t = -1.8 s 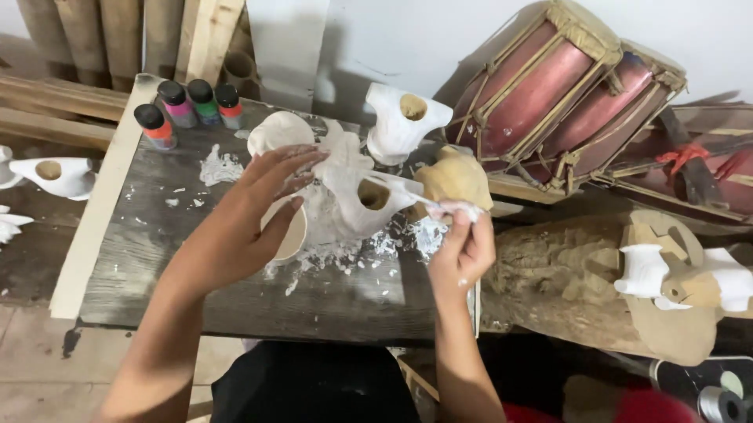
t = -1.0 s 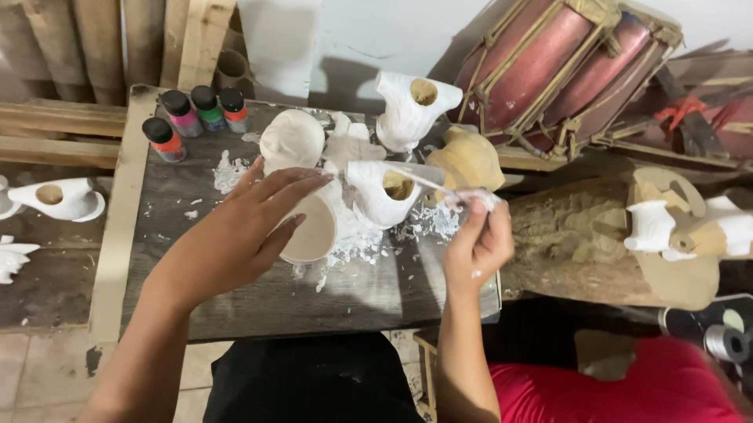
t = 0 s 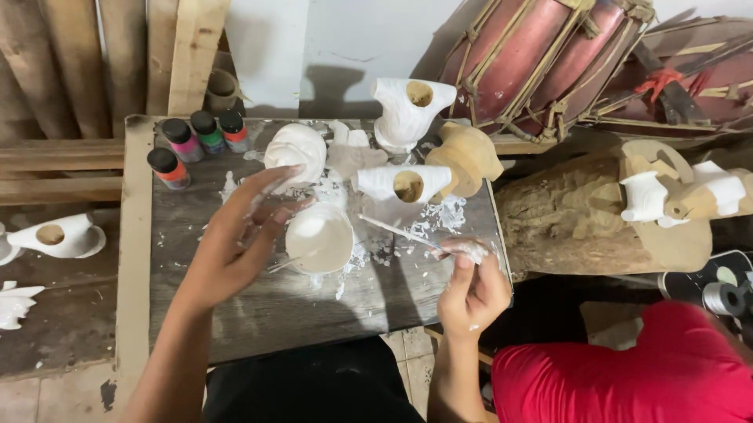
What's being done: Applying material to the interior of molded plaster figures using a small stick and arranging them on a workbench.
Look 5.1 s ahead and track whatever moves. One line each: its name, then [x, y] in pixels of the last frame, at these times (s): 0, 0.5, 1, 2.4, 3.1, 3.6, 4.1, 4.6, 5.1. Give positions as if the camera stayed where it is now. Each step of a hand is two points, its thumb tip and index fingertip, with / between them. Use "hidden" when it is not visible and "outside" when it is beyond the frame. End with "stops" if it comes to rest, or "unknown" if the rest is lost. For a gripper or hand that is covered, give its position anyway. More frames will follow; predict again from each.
thin paintbrush: [406, 235] [431, 250] [343, 253] [337, 248] stops
white painted torso figure: [401, 193] [401, 193] [401, 193] [401, 193] [401, 193] [396, 196] [387, 197] [436, 173] [489, 143]
unpainted wooden torso figure: [465, 160] [465, 160] [465, 160] [469, 218] [469, 238] stops
left hand: [279, 215]/[293, 175] [260, 238]/[252, 191] [275, 249]/[262, 192] [345, 250]/[356, 232] [343, 267]/[342, 232] [321, 286]/[312, 247] [341, 278]/[339, 241] [329, 271]/[335, 235] [344, 265]/[350, 230]
right hand: [468, 254]/[447, 248] [493, 270]/[473, 265] [357, 269]/[360, 256] [480, 248]/[491, 239] [468, 201]/[434, 190] [418, 192]/[437, 195] [423, 193]/[399, 191] [495, 156]/[458, 142] [555, 136]/[520, 121]

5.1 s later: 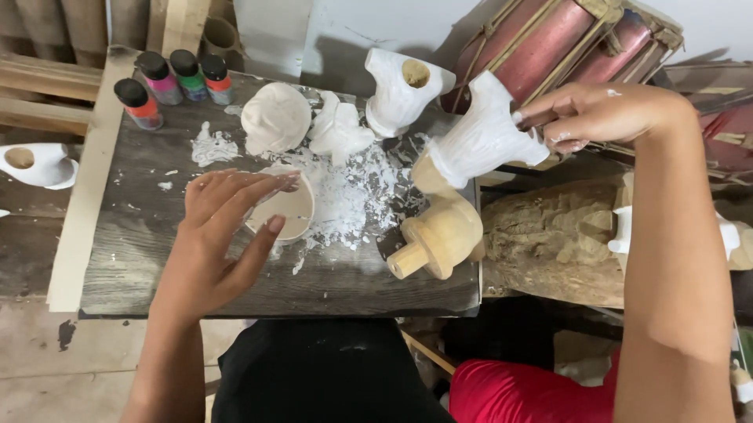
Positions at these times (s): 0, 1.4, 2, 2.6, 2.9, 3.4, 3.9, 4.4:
white painted torso figure: [480, 137] [479, 124] stops
left hand: [279, 220]/[291, 182] [327, 220]/[335, 200] [322, 187]/[315, 124] [263, 105]/[250, 62] [319, 87]/[315, 73] [348, 60]/[322, 84] [349, 49]/[324, 81] [356, 74]/[328, 100]
right hand: [546, 137]/[514, 117] [527, 112]/[520, 130] [404, 215]/[387, 204] [366, 189]/[367, 138] [349, 184]/[359, 191] [339, 192]/[331, 184] [336, 185]/[333, 172] [346, 218]/[338, 194]

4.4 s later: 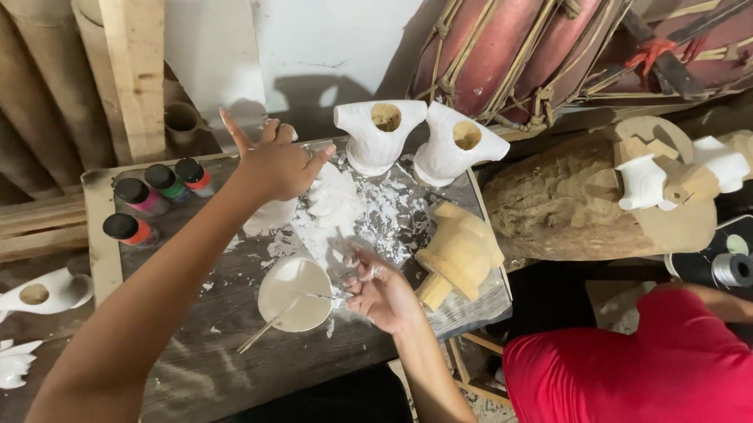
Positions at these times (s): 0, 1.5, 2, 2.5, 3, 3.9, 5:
thin paintbrush: [322, 296] [322, 296] [322, 296] [322, 277] [317, 281] [373, 224] [369, 224]
small white carved ornament: [335, 200] [349, 237] [340, 236] stops
left hand: [330, 146]/[309, 171] [352, 186]/[318, 217] [319, 216]/[330, 200] [197, 401]/[189, 302] [309, 354]/[250, 287] [319, 318]/[241, 288] [344, 337]/[338, 356]
right hand: [362, 279]/[346, 252] [368, 326]/[353, 290] [350, 310]/[338, 291] [324, 282]/[336, 280] [321, 288]/[316, 287] [388, 222]/[392, 229] [397, 219]/[383, 224]

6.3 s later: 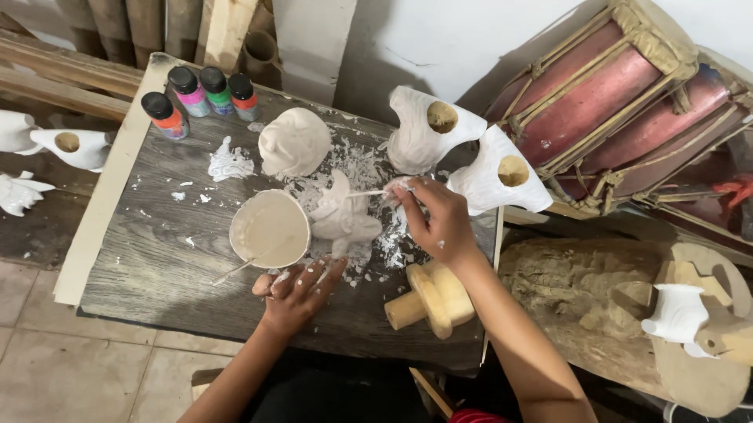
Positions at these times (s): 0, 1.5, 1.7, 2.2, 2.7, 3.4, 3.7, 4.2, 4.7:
left hand: [326, 275]/[338, 266] [321, 270]/[338, 264] [324, 270]/[338, 265] [323, 269]/[341, 267] [321, 273]/[337, 268] [316, 269]/[328, 257] [314, 278]/[324, 269] [309, 287]/[318, 279] [334, 285]/[342, 279]

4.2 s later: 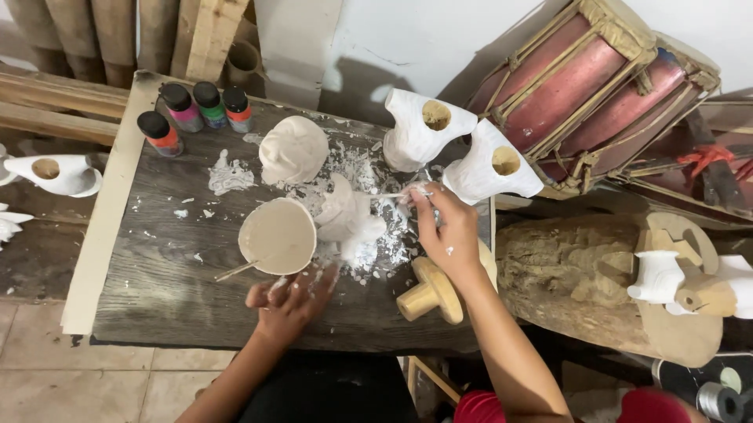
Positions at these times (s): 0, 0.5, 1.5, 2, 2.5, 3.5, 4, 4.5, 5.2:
thin paintbrush: [394, 195] [381, 186] [350, 193] [364, 193] [278, 233] [367, 198] [354, 217] [354, 202] [344, 216]
cup of white paint: [278, 237] [278, 237] [278, 237] [278, 237] [278, 237] [302, 238] [296, 220] [284, 211] [283, 208]
left hand: [325, 288]/[333, 279] [351, 283]/[360, 276] [317, 281]/[345, 268] [295, 350]/[303, 343] [259, 317]/[270, 193] [264, 253]/[283, 201] [272, 254]/[267, 189] [280, 254]/[242, 180] [290, 246]/[236, 182]
right hand: [414, 191]/[405, 199] [413, 186]/[404, 186] [372, 192]/[372, 201] [400, 195]/[386, 192] [277, 234]/[277, 243] [395, 195]/[393, 206] [363, 226]/[367, 234] [368, 204]/[372, 217] [361, 220]/[365, 232]

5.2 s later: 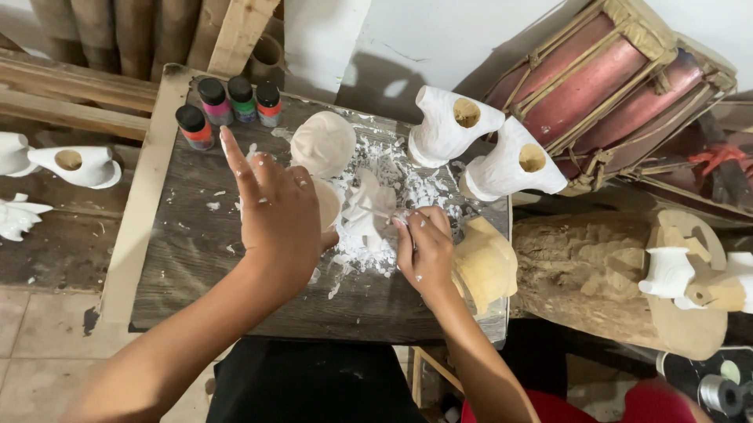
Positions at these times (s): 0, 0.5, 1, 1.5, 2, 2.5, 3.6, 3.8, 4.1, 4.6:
thin paintbrush: [384, 214] [384, 225] [392, 221] [389, 215] [381, 237] [373, 252] [322, 221] stops
cup of white paint: [325, 206] [307, 211] stops
left hand: [334, 242]/[283, 180] [344, 223]/[287, 181] [307, 226]/[283, 188] [308, 233]/[299, 207] [300, 227]/[297, 205] [289, 216]/[296, 202] [263, 223]/[267, 187] [255, 223]/[260, 193] [256, 224]/[264, 198] [256, 222]/[255, 198]
right hand: [400, 218]/[403, 229] [407, 232]/[399, 233] [412, 227]/[408, 229] [409, 222]/[405, 223] [402, 243]/[396, 244] [390, 266]/[383, 263] [384, 267]/[387, 278] [390, 284]/[389, 282] [375, 275]/[378, 274] [365, 255]/[382, 261]

